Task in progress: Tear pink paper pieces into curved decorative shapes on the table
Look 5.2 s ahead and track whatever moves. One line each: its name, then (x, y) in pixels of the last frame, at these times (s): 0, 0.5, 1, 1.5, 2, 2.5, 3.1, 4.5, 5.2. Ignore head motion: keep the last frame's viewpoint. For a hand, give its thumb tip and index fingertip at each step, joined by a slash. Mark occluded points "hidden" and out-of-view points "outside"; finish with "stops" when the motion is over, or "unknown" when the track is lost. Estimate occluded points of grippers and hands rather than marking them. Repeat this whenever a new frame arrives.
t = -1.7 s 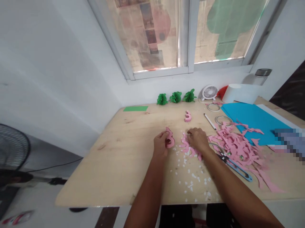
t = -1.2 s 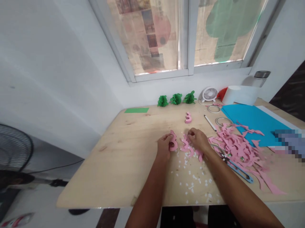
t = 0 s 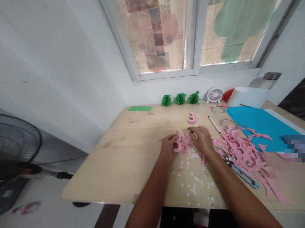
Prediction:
layered curved pink paper ornament: (178, 142) (178, 144) (181, 150) (182, 151) (182, 149) (179, 145) (183, 146) stops
left hand: (179, 137)/(179, 138) (181, 137)/(180, 138) (185, 144)/(184, 145) (187, 146)/(187, 147) (186, 143)/(186, 145) (182, 139)/(182, 139) (183, 140)/(183, 140) stops
right hand: (192, 134)/(188, 130) (194, 131)/(192, 126) (190, 134)/(189, 130) (189, 136)/(188, 132) (188, 135)/(187, 132) (189, 133)/(192, 138) (183, 140)/(186, 143) stops

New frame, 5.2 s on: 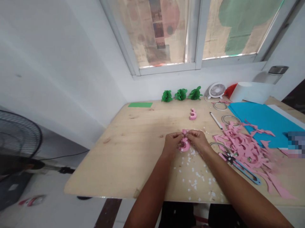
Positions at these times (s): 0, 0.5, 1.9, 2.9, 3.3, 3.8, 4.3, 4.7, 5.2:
left hand: (185, 136)/(185, 136) (185, 135)/(186, 135) (186, 136)/(187, 139) (187, 136)/(188, 138) (188, 136)/(188, 138) (188, 136)/(189, 136) (188, 136)/(189, 134) (188, 141)/(189, 136) (188, 143)/(189, 137)
right hand: (185, 135)/(188, 139) (185, 135)/(187, 139) (188, 133)/(185, 132) (188, 131)/(186, 133) (187, 133)/(187, 134) (188, 132)/(187, 133) (191, 129)/(191, 131) (190, 130)/(191, 132) (189, 130)/(190, 133)

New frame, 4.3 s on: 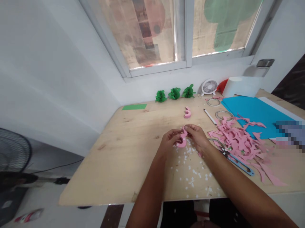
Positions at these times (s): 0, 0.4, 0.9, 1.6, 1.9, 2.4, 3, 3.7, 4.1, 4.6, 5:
left hand: (181, 135)/(183, 132) (181, 140)/(183, 135) (182, 142)/(183, 135) (182, 142)/(182, 137) (179, 140)/(179, 135) (177, 137)/(177, 133) (175, 137)/(176, 132) (176, 137)/(176, 133) (175, 138)/(176, 133) stops
right hand: (184, 128)/(185, 129) (183, 129)/(184, 131) (183, 129)/(184, 132) (183, 129)/(183, 132) (183, 129)/(180, 132) stops

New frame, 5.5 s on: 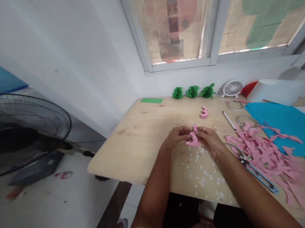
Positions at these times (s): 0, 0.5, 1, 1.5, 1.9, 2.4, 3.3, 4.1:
layered curved pink paper ornament: (193, 137) (193, 138) (193, 137) (193, 137) (194, 137) (194, 137) (192, 131) (192, 131)
left hand: (192, 138)/(193, 133) (192, 138)/(192, 133) (191, 137)/(192, 131) (191, 137)/(192, 133) (191, 137)/(192, 131) (194, 134)/(193, 137) (192, 131)/(192, 132) (193, 131)/(193, 132)

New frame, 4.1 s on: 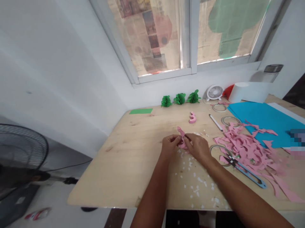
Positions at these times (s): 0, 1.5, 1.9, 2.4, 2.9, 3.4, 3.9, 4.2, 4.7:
left hand: (183, 138)/(183, 139) (176, 136)/(177, 137) (182, 139)/(182, 140) (183, 141)/(185, 138) (179, 138)/(180, 141) (176, 137)/(176, 135) (175, 137)/(178, 135) stops
right hand: (186, 138)/(184, 139) (185, 137)/(184, 137) (185, 137)/(184, 138) (187, 137)/(185, 136) (185, 138)/(184, 137) (183, 140)/(182, 140) (181, 141)/(179, 142) (181, 143)/(178, 144) (180, 144)/(177, 144)

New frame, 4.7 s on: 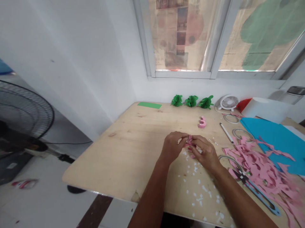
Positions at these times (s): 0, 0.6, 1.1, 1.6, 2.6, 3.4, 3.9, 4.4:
left hand: (186, 138)/(190, 138) (186, 140)/(190, 141) (180, 136)/(183, 137) (188, 141)/(187, 135) (189, 138)/(189, 139) (188, 138)/(186, 139) (188, 138)/(186, 139) (188, 138)/(187, 136)

